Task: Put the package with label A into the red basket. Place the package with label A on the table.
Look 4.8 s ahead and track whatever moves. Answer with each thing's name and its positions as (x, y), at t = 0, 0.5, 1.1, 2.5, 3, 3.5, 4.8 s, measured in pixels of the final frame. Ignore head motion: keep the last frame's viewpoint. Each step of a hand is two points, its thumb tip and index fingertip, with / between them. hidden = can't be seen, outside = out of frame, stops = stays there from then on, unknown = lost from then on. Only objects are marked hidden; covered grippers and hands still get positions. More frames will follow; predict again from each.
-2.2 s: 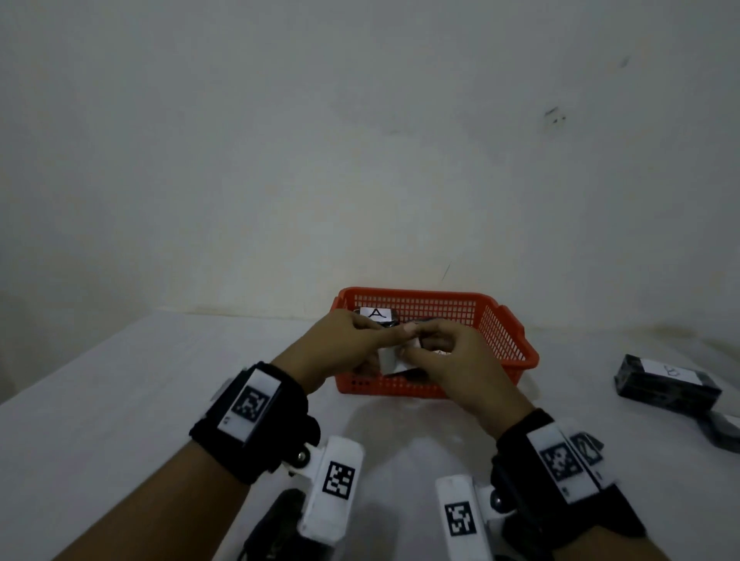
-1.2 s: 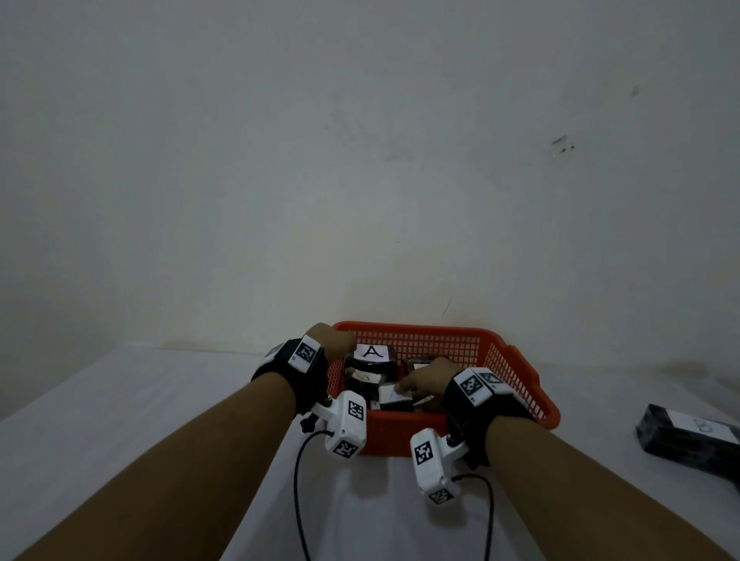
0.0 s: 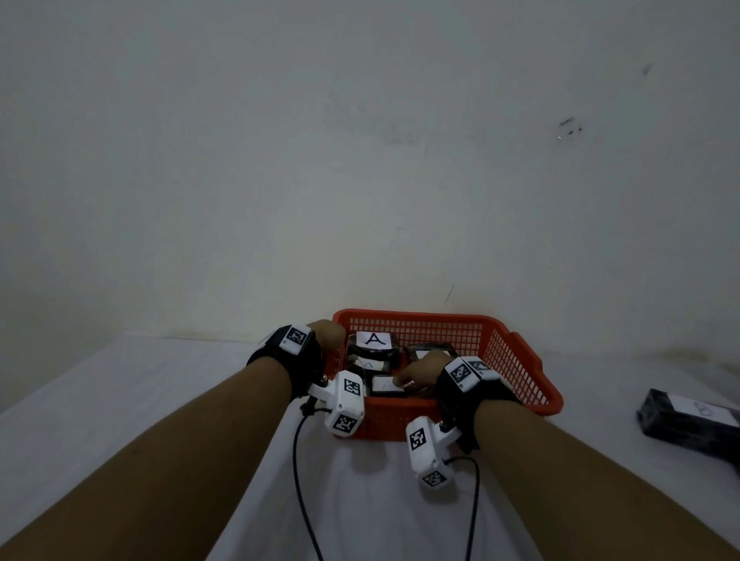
camouflage box package with label A: hidden outside hidden (488, 420) (473, 403) (470, 422) (492, 432)
left hand: (339, 345)/(353, 351) (333, 329)/(320, 337) (465, 515)/(445, 474) (503, 444)/(485, 404) (485, 426)/(483, 402) (484, 441)/(478, 414) (499, 454)/(482, 404)
right hand: (386, 384)/(399, 383) (413, 332)/(410, 336) (533, 505)/(490, 451) (517, 449)/(495, 418) (508, 431)/(489, 401) (507, 458)/(490, 419) (515, 432)/(499, 414)

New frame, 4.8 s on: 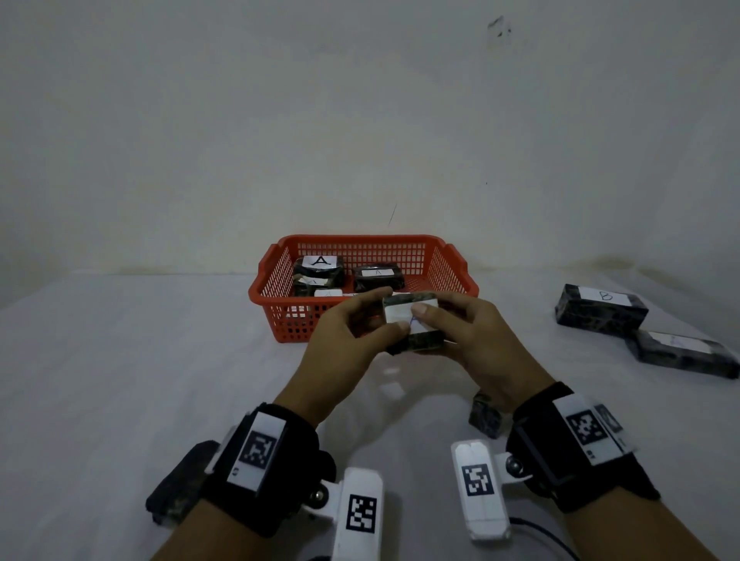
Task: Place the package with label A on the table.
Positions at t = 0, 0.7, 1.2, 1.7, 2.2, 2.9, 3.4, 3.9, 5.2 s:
left hand: (400, 322)/(392, 287) (394, 319)/(389, 284) (393, 313)/(393, 290) (392, 309)/(387, 291) (397, 333)/(385, 285) (390, 318)/(402, 306) (386, 319)/(394, 298) (395, 342)/(400, 289) (398, 340)/(391, 284)
right hand: (418, 306)/(409, 297) (410, 315)/(406, 296) (409, 322)/(407, 302) (415, 324)/(404, 303) (411, 318)/(398, 302) (414, 315)/(408, 306) (414, 320)/(406, 305) (440, 294)/(414, 300) (420, 307)/(404, 299)

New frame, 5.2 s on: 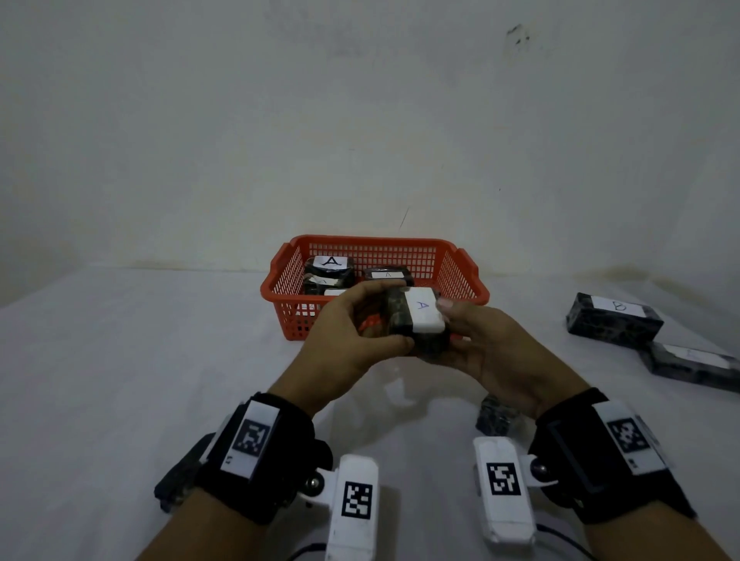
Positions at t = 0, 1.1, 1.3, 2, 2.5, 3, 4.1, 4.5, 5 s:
camouflage box package with label A: (417, 319) (424, 329) (426, 329) (408, 312) (426, 316) (464, 323) (635, 374) stops
left hand: (407, 341)/(402, 285) (406, 318)/(412, 302) (407, 320)/(414, 304) (396, 311)/(409, 308) (390, 297)/(411, 291) (442, 300)/(453, 307) (624, 352)/(604, 358) (613, 344)/(600, 351) (613, 325)/(602, 337)
right hand: (430, 309)/(414, 300) (431, 317)/(417, 310) (435, 312)/(418, 307) (424, 318)/(420, 295) (447, 311)/(430, 297) (477, 300)/(466, 315) (652, 361)/(664, 376) (645, 361)/(659, 376) (684, 343)/(693, 355)

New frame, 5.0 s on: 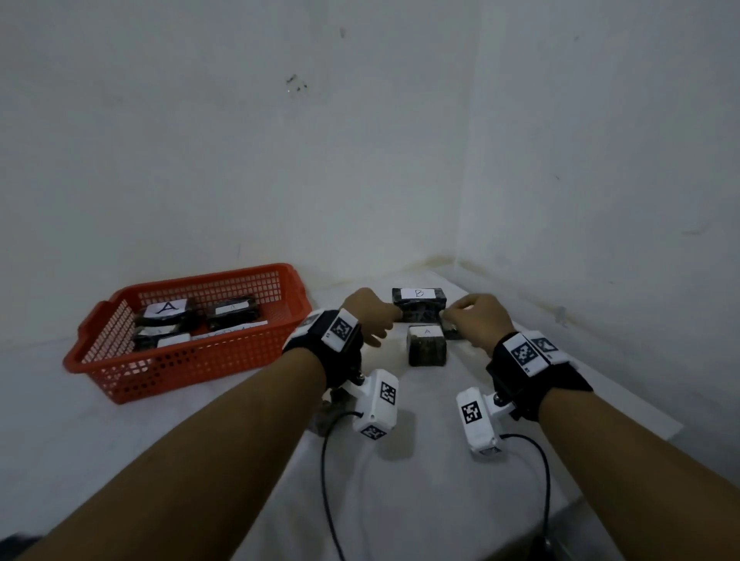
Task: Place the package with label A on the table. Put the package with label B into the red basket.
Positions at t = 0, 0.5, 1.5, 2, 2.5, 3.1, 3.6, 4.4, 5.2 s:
small black package with label B: outside outside outside (106, 380) (138, 371) (154, 376) (152, 381) (143, 377) (156, 382)
left hand: (399, 314)/(394, 325) (212, 350)/(201, 369) outside/(43, 508) (103, 381)/(125, 361) (131, 362)/(151, 348) (154, 371)/(165, 352) (146, 372)/(163, 359) (149, 381)/(159, 353) (151, 382)/(150, 351)
right hand: (444, 316)/(449, 324) (251, 348)/(262, 317) outside/(44, 510) (128, 370)/(132, 364) (160, 358)/(156, 354) (182, 363)/(173, 356) (169, 367)/(166, 359) (170, 379)/(166, 350) (178, 366)/(178, 347)

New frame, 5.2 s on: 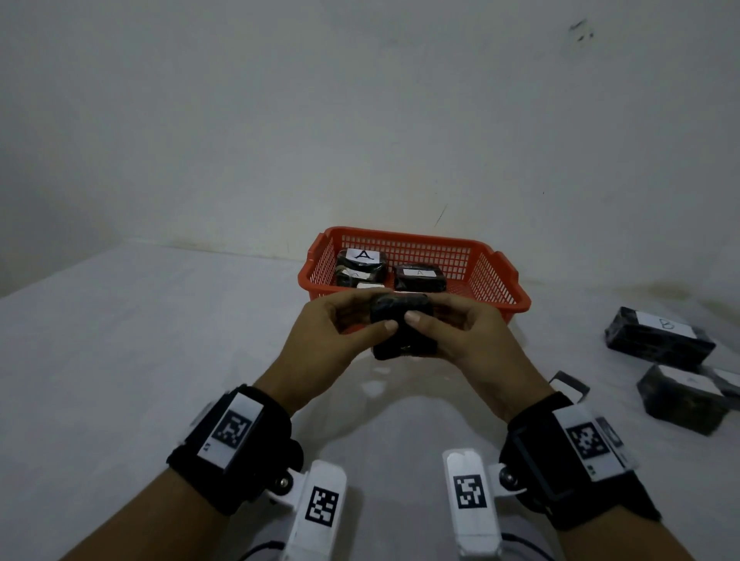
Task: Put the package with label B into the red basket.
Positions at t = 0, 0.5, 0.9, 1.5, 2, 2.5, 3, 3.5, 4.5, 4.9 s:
small black package with label B: (402, 325) (396, 321) (393, 311) (403, 317) (397, 314) (406, 322) (400, 319) (399, 324) (404, 310) (399, 316)
left hand: (388, 322)/(393, 291) (383, 319)/(386, 285) (383, 332)/(385, 295) (397, 331)/(392, 286) (387, 328)/(382, 284) (394, 353)/(393, 288) (382, 310)/(388, 289) (379, 307)/(390, 295) (390, 311)/(384, 279) (388, 314)/(389, 286)
right hand: (411, 315)/(408, 296) (404, 331)/(405, 295) (406, 322)/(398, 302) (416, 320)/(411, 289) (410, 340)/(410, 287) (414, 317)/(403, 301) (402, 336)/(400, 304) (415, 316)/(399, 303) (420, 309)/(409, 290) (416, 317)/(401, 297)

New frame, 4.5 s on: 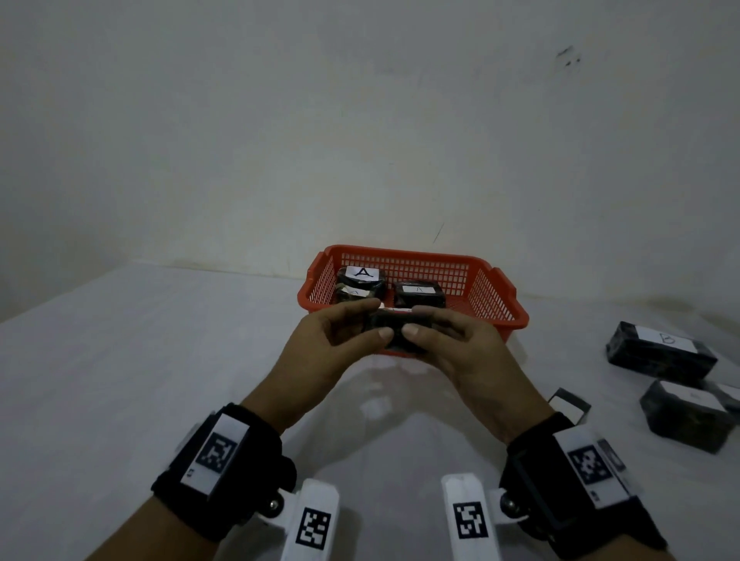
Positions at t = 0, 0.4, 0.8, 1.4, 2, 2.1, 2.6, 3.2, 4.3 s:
small black package with label B: (400, 330) (396, 336) (391, 336) (396, 337) (400, 329) (400, 331) (397, 331) (409, 339) (432, 289)
left hand: (386, 331)/(380, 298) (384, 333)/(386, 306) (381, 339)/(381, 305) (389, 345)/(384, 292) (391, 341)/(388, 297) (384, 335)/(385, 301) (383, 350)/(380, 300) (368, 332)/(384, 300) (360, 252)/(367, 249)
right hand: (416, 329)/(405, 310) (412, 336)/(398, 316) (413, 345)/(402, 315) (410, 338)/(404, 319) (417, 336)/(413, 310) (408, 342)/(412, 308) (406, 345)/(413, 302) (424, 341)/(422, 312) (440, 276)/(442, 273)

